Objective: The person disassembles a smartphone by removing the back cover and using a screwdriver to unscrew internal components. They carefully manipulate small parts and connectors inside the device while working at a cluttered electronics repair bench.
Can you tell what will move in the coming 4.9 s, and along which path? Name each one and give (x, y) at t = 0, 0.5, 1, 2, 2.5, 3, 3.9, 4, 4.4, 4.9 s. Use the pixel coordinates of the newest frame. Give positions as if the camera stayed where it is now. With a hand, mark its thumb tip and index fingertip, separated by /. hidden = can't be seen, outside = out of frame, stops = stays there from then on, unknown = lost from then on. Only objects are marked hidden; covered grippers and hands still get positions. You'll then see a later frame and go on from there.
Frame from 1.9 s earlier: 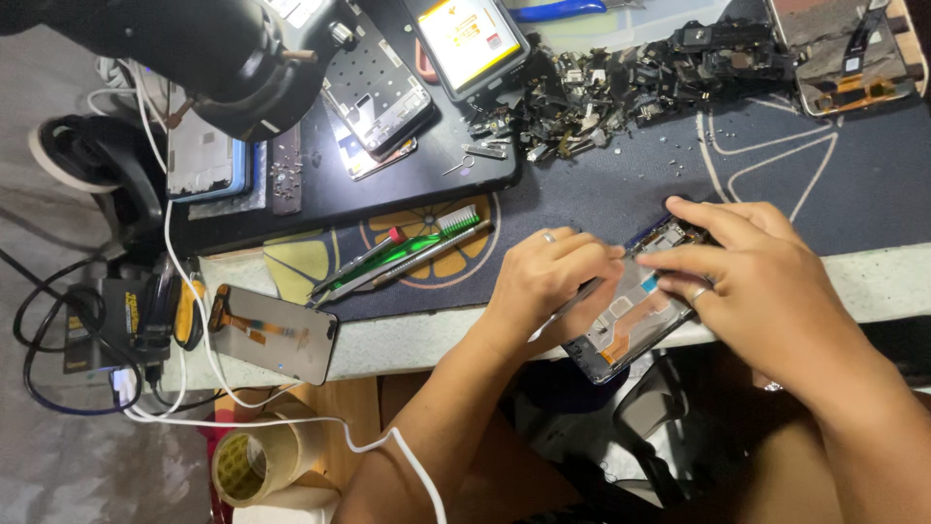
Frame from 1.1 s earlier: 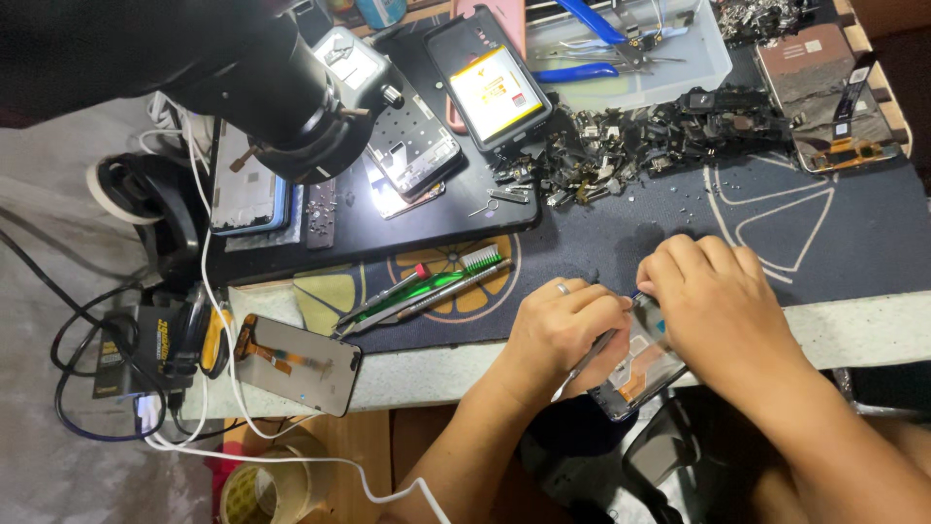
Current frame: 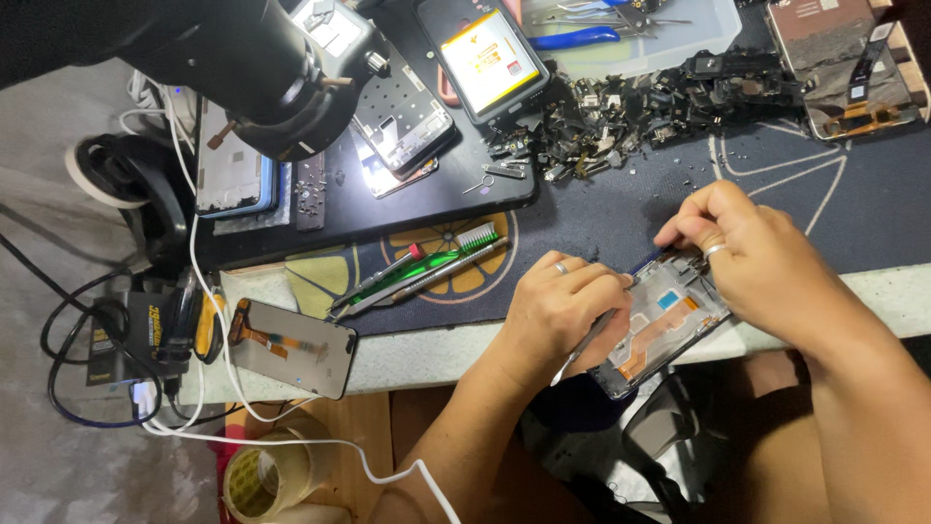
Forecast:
opened smartphone frame: (658, 317) (661, 317) (663, 317) (659, 316) (655, 316) (652, 341) stops
thin metal pry tool: (588, 339) (587, 342) (587, 340) (592, 342) (590, 345) (582, 346) (583, 359) stops
right hand: (688, 220)/(689, 228) (703, 194)/(689, 206) (596, 248)/(594, 250) (667, 254)/(656, 258) (677, 240)/(676, 236) (664, 309)/(673, 253) (668, 309)/(668, 264) (668, 310)/(668, 265) (665, 303)/(667, 261) (667, 301)/(671, 261)

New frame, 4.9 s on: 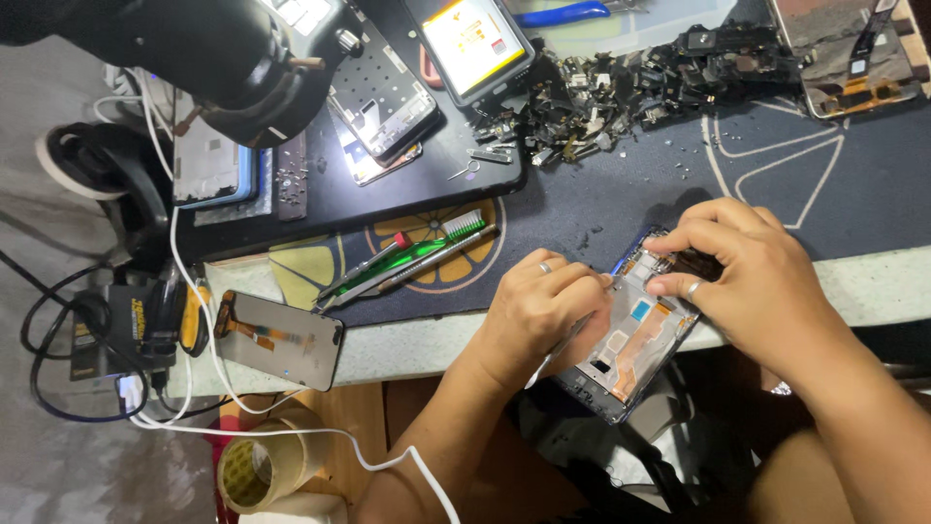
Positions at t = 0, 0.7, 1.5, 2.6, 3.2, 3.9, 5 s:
thin metal pry tool: (563, 342) (571, 342) (567, 342) (556, 354) (562, 371) stops
left hand: (601, 303)/(602, 297) (608, 300)/(604, 295) (607, 299)/(598, 300) (597, 307)/(596, 296) (597, 338)/(593, 328) stops
right hand: (654, 287)/(658, 246) (654, 286)/(658, 242) (652, 290)/(657, 244) (650, 291)/(654, 246) (644, 288)/(624, 267) (636, 268)/(635, 255) (658, 207)/(657, 217)

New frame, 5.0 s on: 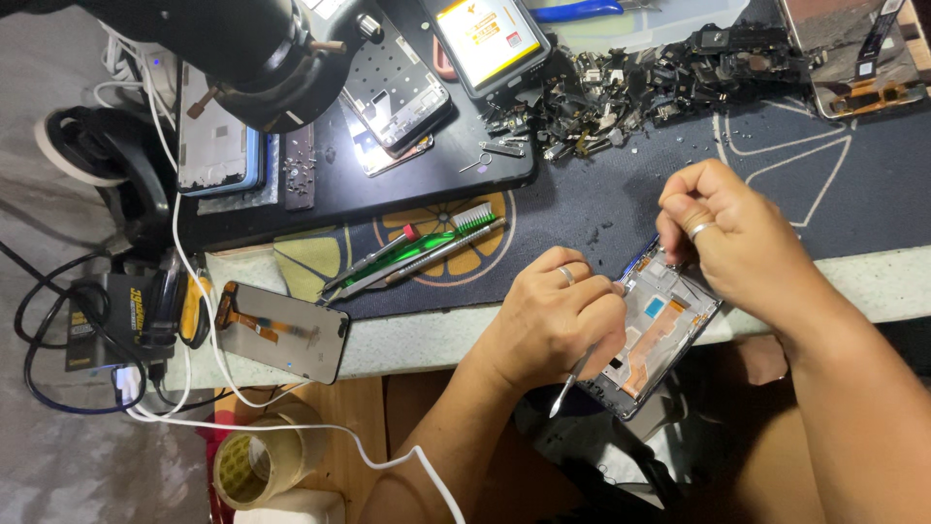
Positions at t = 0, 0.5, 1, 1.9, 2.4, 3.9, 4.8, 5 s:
thin metal pry tool: (580, 365) (579, 363) (580, 363) (585, 363) (588, 343) (594, 336) stops
left hand: (616, 326)/(605, 317) (615, 326)/(603, 320) (616, 327)/(605, 316) (621, 323)/(607, 313) (631, 303)/(627, 296) (635, 294)/(631, 286) (635, 296)/(629, 289) (642, 290)/(637, 285)
right hand: (671, 202)/(669, 212) (604, 218)/(606, 216) (644, 256)/(637, 240) (648, 252)/(653, 241) (693, 271)/(688, 233) (679, 270)/(676, 235) stops

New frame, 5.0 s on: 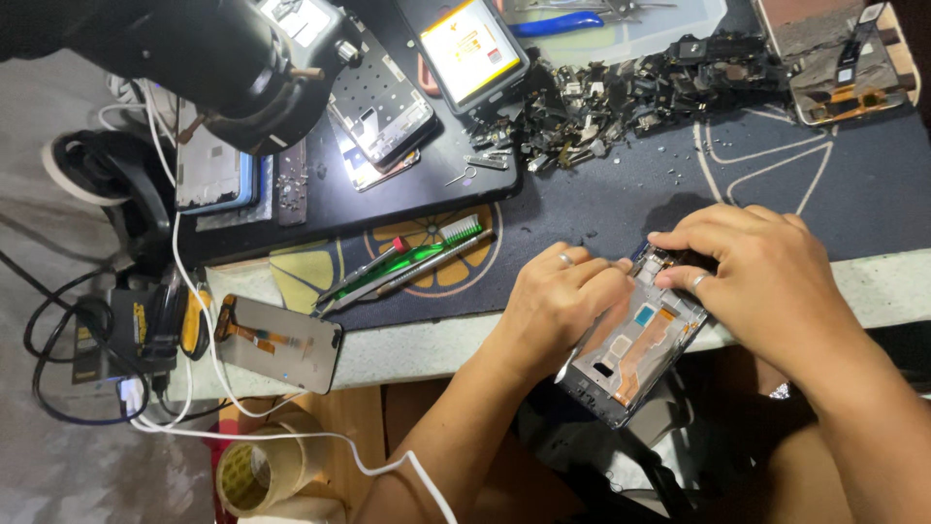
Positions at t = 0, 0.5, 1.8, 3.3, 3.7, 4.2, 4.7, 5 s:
thin metal pry tool: (583, 339) (578, 337) (572, 338) (581, 348) (575, 349) (567, 349) stops
left hand: (625, 295)/(618, 290) (622, 294)/(613, 293) (613, 306)/(604, 302) (619, 310)/(608, 303) (612, 310)/(612, 298) (605, 310)/(598, 298) (597, 301)/(588, 290) (598, 301)/(589, 294)
right hand: (662, 277)/(659, 242) (660, 275)/(661, 243) (661, 273)/(661, 244) (674, 200)/(672, 208) (596, 214)/(603, 198) (635, 316)/(650, 233) (625, 293)/(630, 224) (627, 294)/(632, 224)

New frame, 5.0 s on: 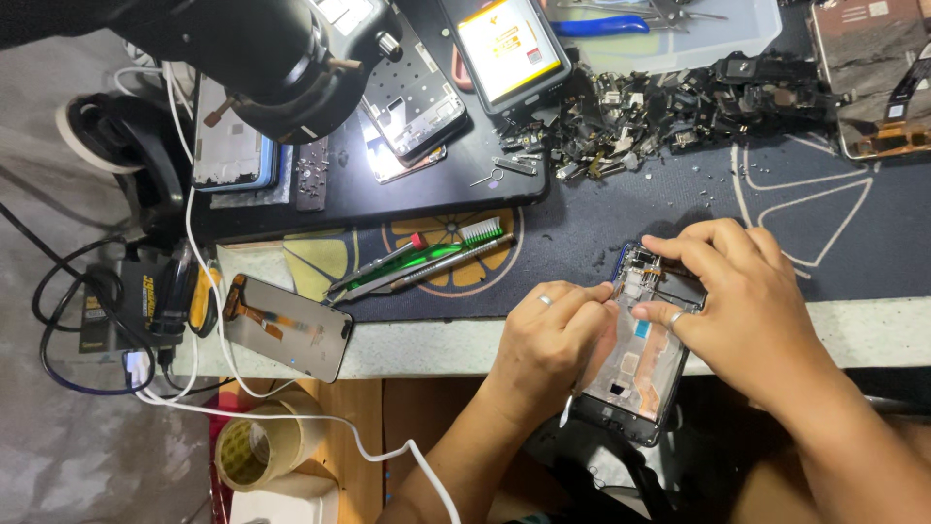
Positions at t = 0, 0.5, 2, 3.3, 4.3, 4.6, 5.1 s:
thin metal pry tool: (579, 377) (580, 375) (592, 350) (589, 350) (589, 336) (590, 329) (587, 327)
left hand: (611, 324)/(604, 318) (615, 316)/(600, 318) (625, 290)/(617, 289) (617, 297)/(609, 297) (618, 297)/(608, 289) (617, 289)/(610, 279) (615, 291)/(613, 276)

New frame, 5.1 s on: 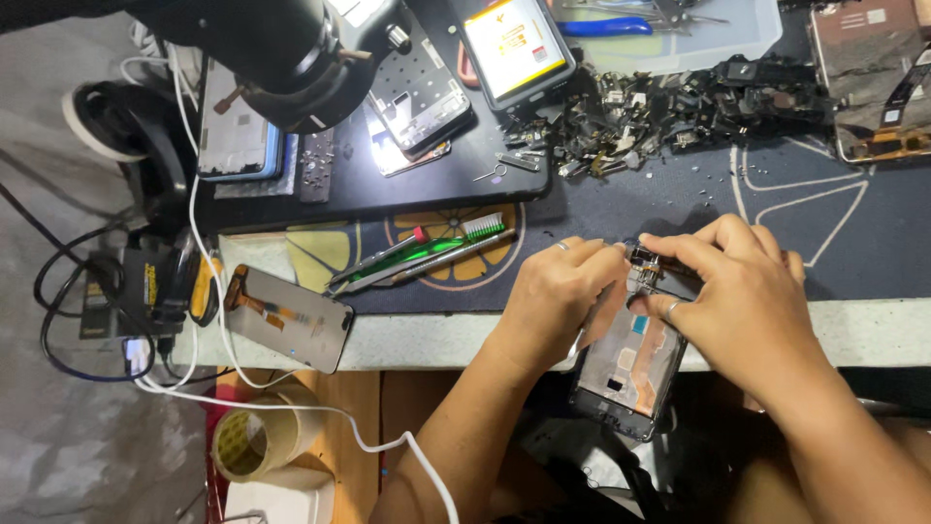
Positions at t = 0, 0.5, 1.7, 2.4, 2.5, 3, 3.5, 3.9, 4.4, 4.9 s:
thin metal pry tool: (589, 322) (581, 323) (541, 330) (588, 293) (589, 291) (611, 260) (589, 275) (571, 288) (548, 304) (552, 310)
left hand: (618, 287)/(616, 272) (614, 291)/(609, 270) (573, 304)/(578, 286) (609, 280)/(622, 246) (610, 280)/(623, 246) (625, 246)/(623, 246) (632, 235)/(622, 236) (597, 233)/(590, 237) (573, 272)/(574, 270) (573, 280)/(592, 245)
right hand: (642, 313)/(647, 246) (639, 310)/(649, 243) (634, 312)/(644, 236) (633, 314)/(644, 242) (636, 314)/(642, 244) (642, 312)/(654, 239) (641, 314)/(663, 244) (638, 310)/(647, 241) (716, 278)/(734, 226) (660, 376)/(746, 303)

